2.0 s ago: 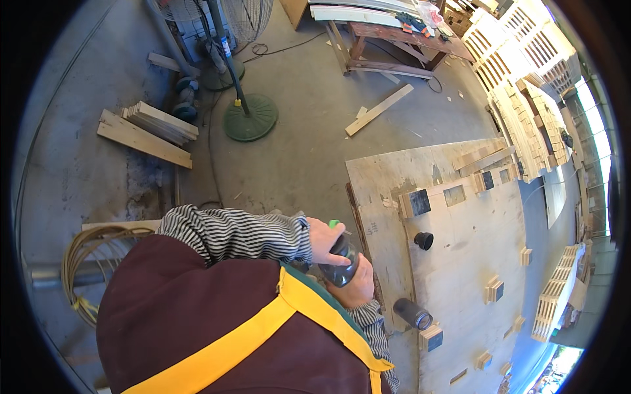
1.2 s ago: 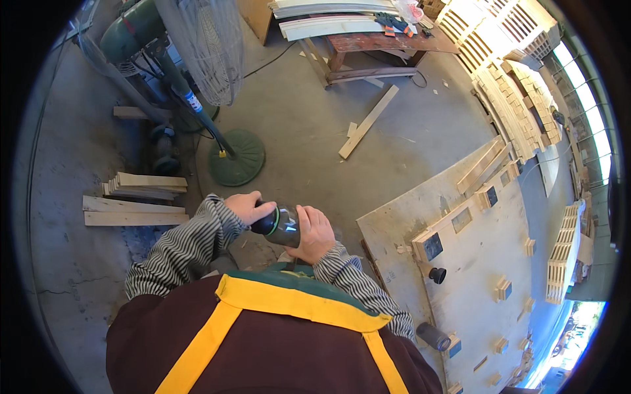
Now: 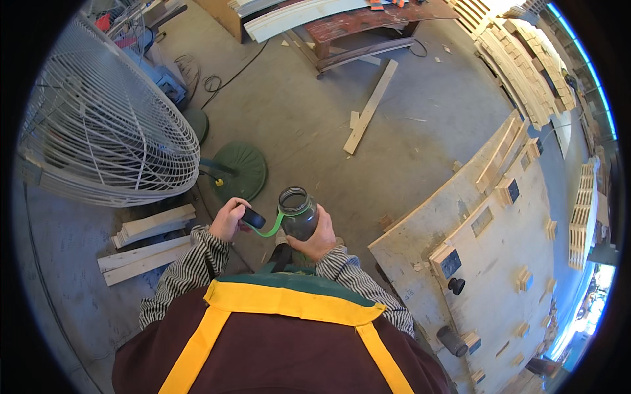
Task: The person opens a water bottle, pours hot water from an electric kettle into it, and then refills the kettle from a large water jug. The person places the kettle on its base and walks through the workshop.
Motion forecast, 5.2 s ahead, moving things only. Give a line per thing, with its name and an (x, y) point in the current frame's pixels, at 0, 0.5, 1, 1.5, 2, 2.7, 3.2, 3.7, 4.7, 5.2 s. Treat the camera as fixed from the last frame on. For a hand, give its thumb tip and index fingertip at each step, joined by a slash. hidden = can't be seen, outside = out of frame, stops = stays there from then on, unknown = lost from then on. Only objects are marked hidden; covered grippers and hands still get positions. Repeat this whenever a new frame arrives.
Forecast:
grey water bottle with green-tethered lid: (299, 215) (331, 225) (450, 162) (352, 218) (318, 157) (404, 213) (430, 169) (465, 122) (482, 85) (500, 37)
left hand: (241, 205)/(247, 205) (335, 183)/(326, 176) (419, 123)/(417, 112) (320, 178)/(319, 178) (257, 152)/(262, 148) (393, 157)/(393, 154) (439, 116)/(436, 118) (469, 78)/(460, 83) (476, 58)/(470, 62) (492, 16)/(491, 18)
right hand: (289, 241)/(317, 205) (329, 213)/(335, 216) (429, 160)/(462, 157) (343, 214)/(361, 206) (310, 172)/(338, 145) (391, 211)/(415, 203) (423, 168)/(441, 176) (461, 117)/(465, 130) (479, 84)/(484, 97) (493, 38)/(502, 48)

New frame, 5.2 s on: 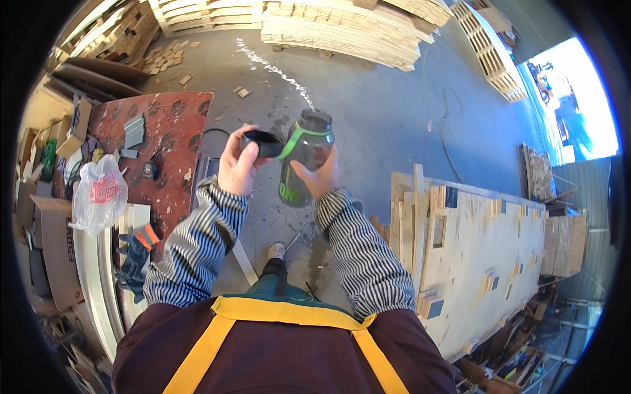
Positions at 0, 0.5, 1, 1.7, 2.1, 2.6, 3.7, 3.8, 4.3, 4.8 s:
grey water bottle with green-tethered lid: (306, 158) (395, 283) (394, 390) outside outside outside outside outside outside outside
left hand: (252, 146)/(254, 131) (361, 247)/(369, 241) (410, 385)/(418, 370) outside outside outside outside outside outside outside
right hand: (293, 168)/(321, 145) (372, 292)/(409, 281) (387, 378)/(395, 387) outside/(341, 388) outside outside/(336, 392) outside outside outside outside

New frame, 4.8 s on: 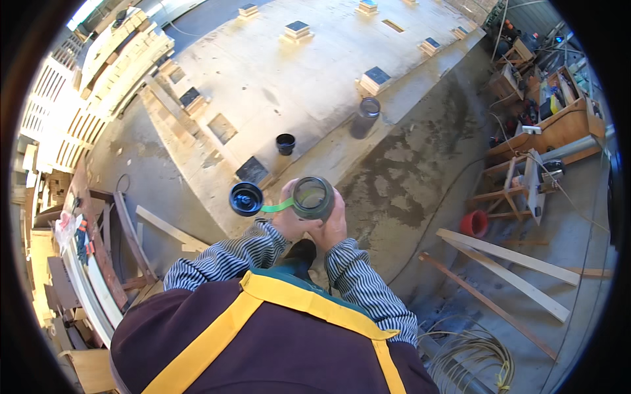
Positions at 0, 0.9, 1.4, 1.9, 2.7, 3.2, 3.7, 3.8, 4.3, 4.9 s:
grey water bottle with green-tethered lid: (313, 200) (439, 145) (460, 118) (479, 90) (487, 103) (484, 99) (488, 100) (488, 99) (485, 100) (482, 100)
left hand: (319, 223)/(299, 179) (440, 160)/(431, 123) (464, 132)/(453, 100) (486, 103)/(471, 78) (490, 111)/(480, 89) (488, 108)/(477, 85) (492, 108)/(481, 86) (493, 109)/(481, 87) (488, 109)/(478, 87) (486, 110)/(476, 87)
right hand: (305, 221)/(336, 189) (480, 184)/(484, 180) (542, 129)/(543, 131) (558, 165)/(553, 173) (537, 177)/(536, 190) (539, 172)/(538, 184) (538, 176)/(537, 188) (539, 173)/(538, 185) (552, 166)/(548, 176) (552, 169)/(546, 178)

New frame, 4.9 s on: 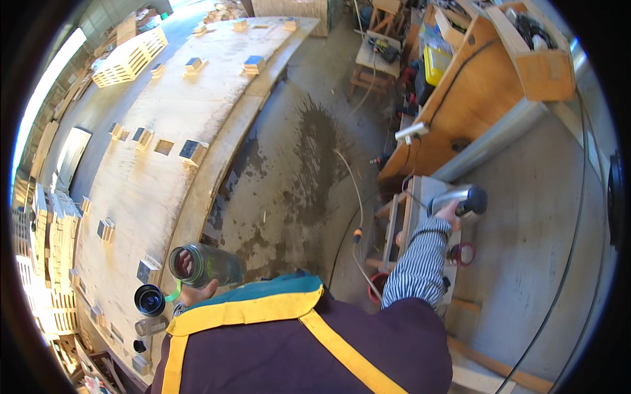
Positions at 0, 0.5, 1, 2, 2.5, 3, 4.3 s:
grey water bottle with green-tethered lid: (205, 266) (210, 266) (188, 301) (160, 384) stops
steel electric kettle with black handle: (457, 204) (456, 198) (331, 158) (144, 337) (148, 325) (142, 326) (138, 328)
left hand: (213, 281)/(186, 258) (228, 281)/(186, 254) (211, 312)/(169, 297) (159, 390)/(158, 388) stops
right hand: (456, 198)/(451, 212) (456, 198)/(459, 215) (366, 163)/(372, 170) (146, 323)/(149, 321) (148, 315)/(150, 309) (141, 315)/(142, 309) (135, 317)/(135, 310)

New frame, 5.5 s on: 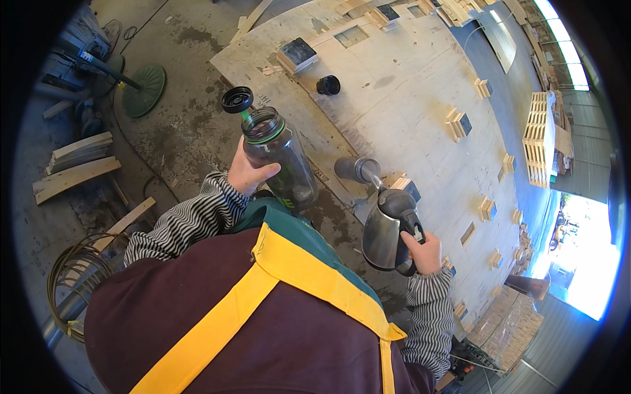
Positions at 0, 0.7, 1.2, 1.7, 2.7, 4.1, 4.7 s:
grey water bottle with green-tethered lid: hidden (275, 159) (272, 158) (271, 158) (274, 158) (274, 163) (291, 171)

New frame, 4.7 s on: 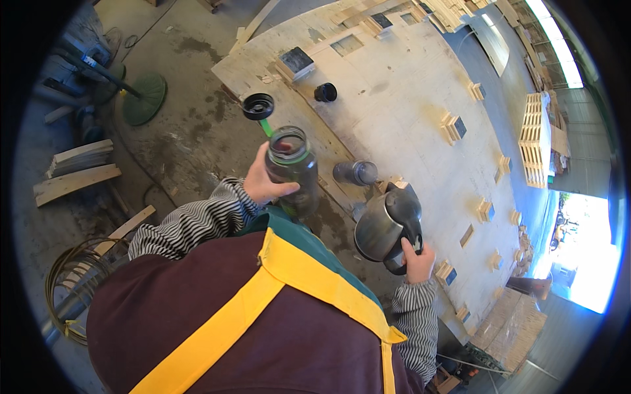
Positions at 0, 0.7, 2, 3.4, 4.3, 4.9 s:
grey water bottle with green-tethered lid: (292, 172) (332, 192) (339, 197) stops
steel electric kettle with black handle: (388, 225) (399, 238) (415, 246) (409, 248) stops
left hand: (296, 187)/(285, 143) (323, 219)/(329, 164) (328, 220)/(341, 170) stops
right hand: (404, 240)/(407, 247) (420, 265)/(430, 258) (434, 273)/(447, 265) (427, 271)/(442, 262) stops

